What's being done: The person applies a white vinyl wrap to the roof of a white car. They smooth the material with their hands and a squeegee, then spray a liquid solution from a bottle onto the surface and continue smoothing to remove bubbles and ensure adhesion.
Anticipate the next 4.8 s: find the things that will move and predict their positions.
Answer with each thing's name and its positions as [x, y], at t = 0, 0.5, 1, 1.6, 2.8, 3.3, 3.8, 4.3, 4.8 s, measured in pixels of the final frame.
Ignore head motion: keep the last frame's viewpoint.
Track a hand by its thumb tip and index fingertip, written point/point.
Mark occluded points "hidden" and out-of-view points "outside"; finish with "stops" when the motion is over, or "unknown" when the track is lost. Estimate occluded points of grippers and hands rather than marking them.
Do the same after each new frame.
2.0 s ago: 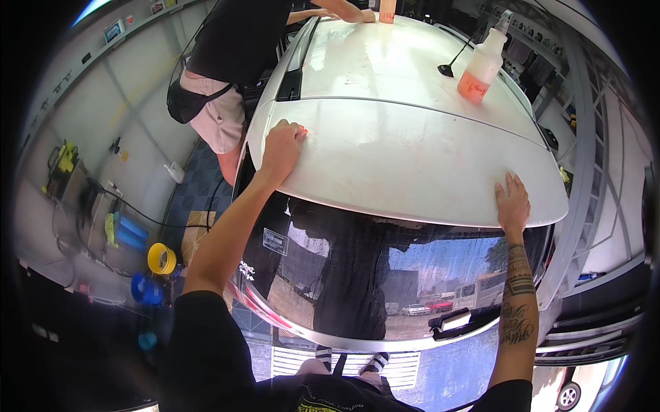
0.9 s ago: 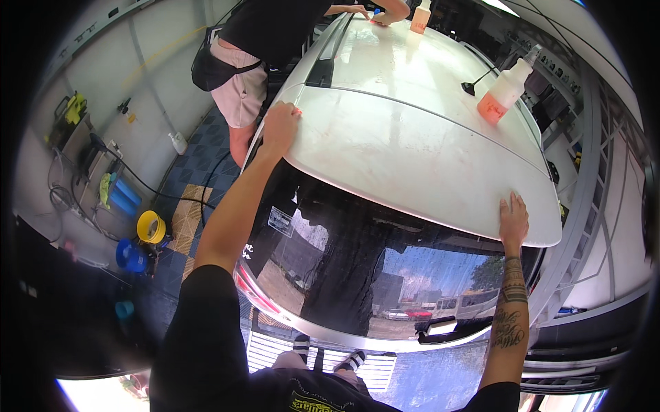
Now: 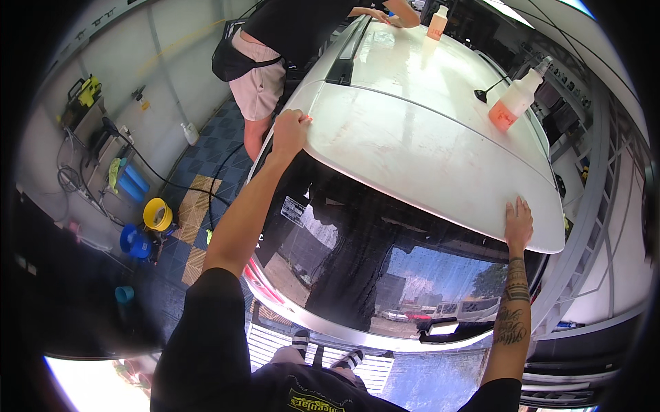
small orange clay bar: [308, 119] [325, 134] [340, 141] [329, 131] [327, 136] [312, 134] [337, 151] [334, 150] [317, 137]
left hand: [318, 127]/[316, 127] [324, 139]/[324, 138] [326, 136]/[325, 135] [329, 141]/[331, 139] [324, 136]/[325, 135] [323, 145]/[322, 142] [329, 149]/[327, 148] [324, 147]/[322, 145] [323, 146]/[323, 144]

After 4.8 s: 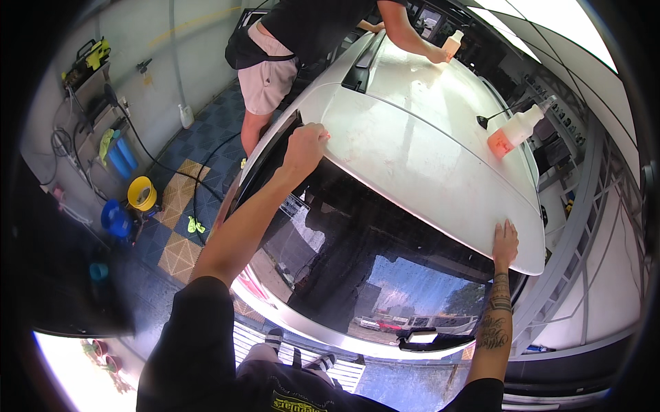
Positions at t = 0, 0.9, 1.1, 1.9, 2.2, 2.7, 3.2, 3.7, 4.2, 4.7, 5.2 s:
small orange clay bar: [327, 135] [328, 144] [323, 144] [349, 153] [321, 128] [329, 127] [358, 136] [363, 148] [355, 146] [357, 154] [360, 160]
left hand: [331, 145]/[331, 143] [333, 151]/[332, 148] [334, 157]/[332, 156] [337, 147]/[335, 144] [322, 138]/[327, 135] [334, 139]/[337, 136] [351, 141]/[350, 138] [352, 146]/[351, 145] [347, 153]/[347, 149] [343, 141]/[344, 138] [345, 150]/[346, 147]

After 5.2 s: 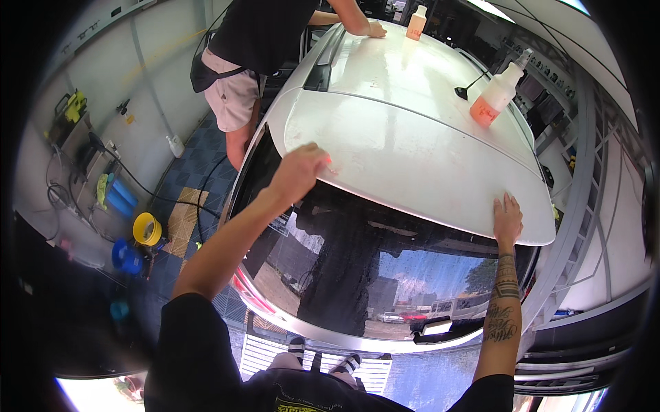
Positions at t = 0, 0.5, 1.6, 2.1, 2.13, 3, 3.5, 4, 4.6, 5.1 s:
small orange clay bar: [328, 162] [317, 155] [354, 182] [324, 169] [326, 169] [313, 170] [297, 157] [326, 165] [342, 157] [365, 166]
left hand: [311, 155]/[311, 152] [310, 163]/[309, 161] [328, 169]/[326, 169] [314, 166]/[312, 165] [320, 167]/[317, 166] [300, 159]/[300, 158] [305, 163]/[303, 163] [322, 166]/[321, 164] [318, 147]/[318, 145] [346, 156]/[343, 155]

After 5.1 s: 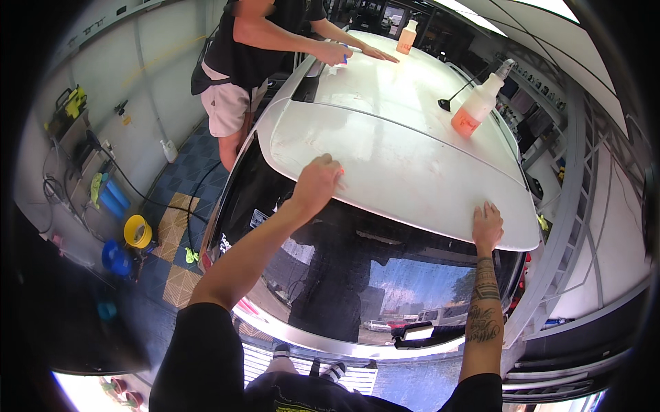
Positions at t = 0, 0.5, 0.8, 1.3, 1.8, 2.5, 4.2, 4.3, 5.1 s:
small orange clay bar: [340, 170] [383, 177] [457, 166] [453, 140] [423, 130] [404, 142] [461, 152] [471, 153] [469, 158]
left hand: [322, 160]/[320, 159] [383, 178]/[386, 170] [348, 206]/[363, 165] [315, 193]/[358, 165] [318, 193]/[359, 164] [311, 195]/[348, 167] [314, 193]/[353, 161] stops
right hand: [474, 207]/[484, 201] [378, 184]/[376, 176] [461, 170]/[460, 163] [452, 143]/[452, 144] [435, 136]/[434, 137] [424, 142]/[423, 141] [465, 154]/[461, 154] [463, 155]/[460, 155] [456, 161]/[453, 160]

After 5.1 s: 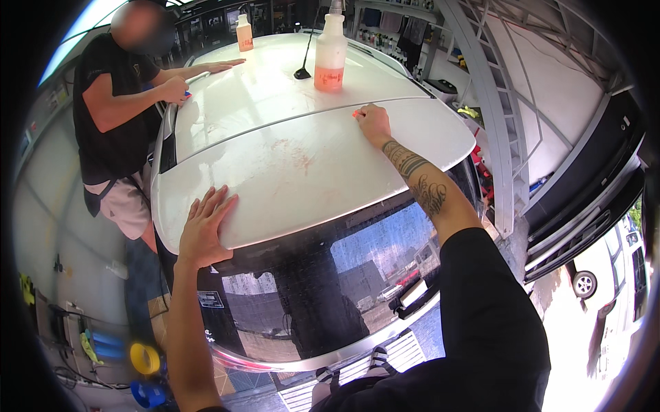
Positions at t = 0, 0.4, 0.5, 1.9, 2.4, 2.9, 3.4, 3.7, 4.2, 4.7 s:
small orange clay bar: [356, 113] [311, 159] [339, 124] [351, 134] [365, 132] [366, 135] [350, 153] [355, 150] [329, 189] [335, 180]
right hand: [344, 124]/[342, 125] [338, 128]/[336, 129] [340, 130]/[337, 132] [352, 139]/[351, 139] [357, 150]/[355, 150] [359, 145]/[357, 143] [346, 163]/[344, 164] [352, 161]/[350, 159] [355, 170]/[354, 170] [356, 169]/[354, 168]

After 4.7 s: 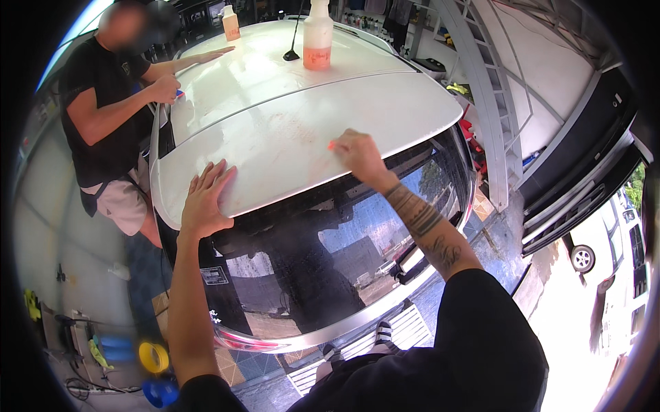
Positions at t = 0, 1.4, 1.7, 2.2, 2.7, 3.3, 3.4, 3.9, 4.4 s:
small orange clay bar: [333, 145] [357, 136] [360, 139] [382, 135] [357, 148] [383, 148] [343, 166] [373, 156] [409, 139]
right hand: [354, 134]/[352, 134] [350, 143]/[350, 143] [368, 138]/[367, 137] [364, 144]/[366, 143] [355, 152]/[357, 152] [368, 153]/[370, 154] [363, 161]/[365, 160] [368, 163]/[371, 160] [398, 146]/[398, 144]

